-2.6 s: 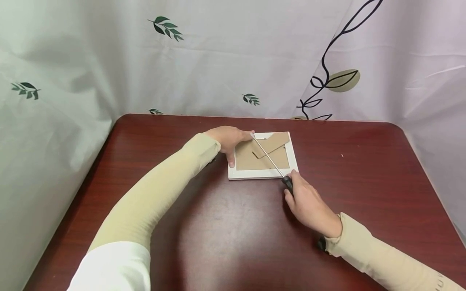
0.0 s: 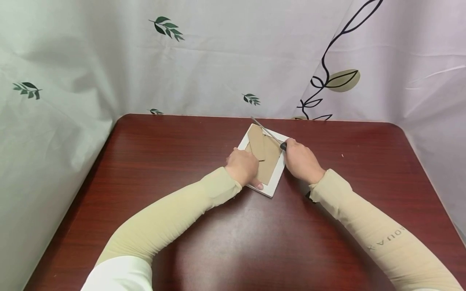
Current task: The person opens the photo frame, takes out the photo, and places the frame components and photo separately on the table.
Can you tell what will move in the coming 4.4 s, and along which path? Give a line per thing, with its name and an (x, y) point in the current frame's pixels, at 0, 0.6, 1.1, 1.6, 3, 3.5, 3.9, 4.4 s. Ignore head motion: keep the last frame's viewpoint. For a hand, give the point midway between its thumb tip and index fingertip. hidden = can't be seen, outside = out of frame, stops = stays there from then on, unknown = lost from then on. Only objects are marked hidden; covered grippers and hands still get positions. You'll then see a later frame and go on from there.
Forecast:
screwdriver with black and yellow handle: (282, 145) (281, 141) (281, 139) (299, 151) (288, 176) stops
left hand: (252, 176) (260, 178) (264, 181) (247, 152) (248, 152) unknown
right hand: (287, 149) (286, 144) (283, 144) (300, 156) (287, 180) stops

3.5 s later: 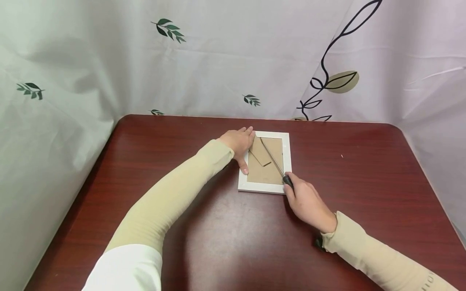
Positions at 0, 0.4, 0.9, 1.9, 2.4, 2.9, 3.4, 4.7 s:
screwdriver with black and yellow handle: (285, 177) (285, 177) (285, 175) (288, 179) (288, 181) (285, 186) (284, 188) (290, 164)
right hand: (283, 180) (284, 180) (284, 181) (286, 181) (284, 189) (282, 188) (281, 189) (289, 165)

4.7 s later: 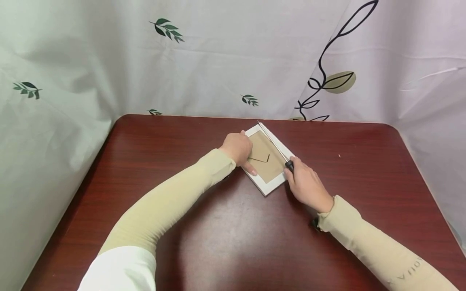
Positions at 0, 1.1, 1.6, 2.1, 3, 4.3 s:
screwdriver with black and yellow handle: (288, 163) (283, 147) (281, 143) (284, 140) (289, 176) (282, 181)
left hand: (247, 163) (256, 165) (259, 169) (257, 167) (249, 154) unknown
right hand: (287, 164) (284, 151) (281, 146) (283, 144) (287, 186) (282, 191)

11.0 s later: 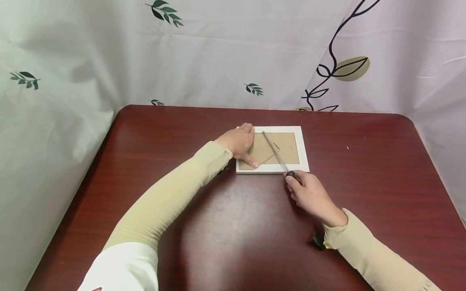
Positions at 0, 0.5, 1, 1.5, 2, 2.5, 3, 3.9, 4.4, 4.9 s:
screwdriver with black and yellow handle: (288, 172) (309, 168) (345, 168) (364, 170) (373, 174) stops
right hand: (286, 183) (309, 173) (343, 171) (365, 174) (377, 178) (377, 180) (364, 171) (291, 182) (293, 181) (298, 168)

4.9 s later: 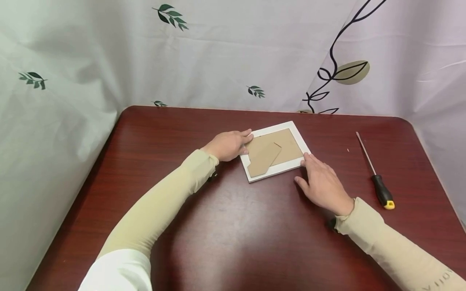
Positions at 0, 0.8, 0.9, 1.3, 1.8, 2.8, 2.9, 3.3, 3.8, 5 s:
left hand: (248, 144) (247, 151) (247, 153) (246, 161) (252, 168) (260, 174) (257, 175) (253, 171) (251, 176) (251, 158)
right hand: (299, 169) (300, 154) (300, 150) (298, 143) (295, 136) (284, 133) (285, 133) (289, 120) (283, 123) (284, 122)

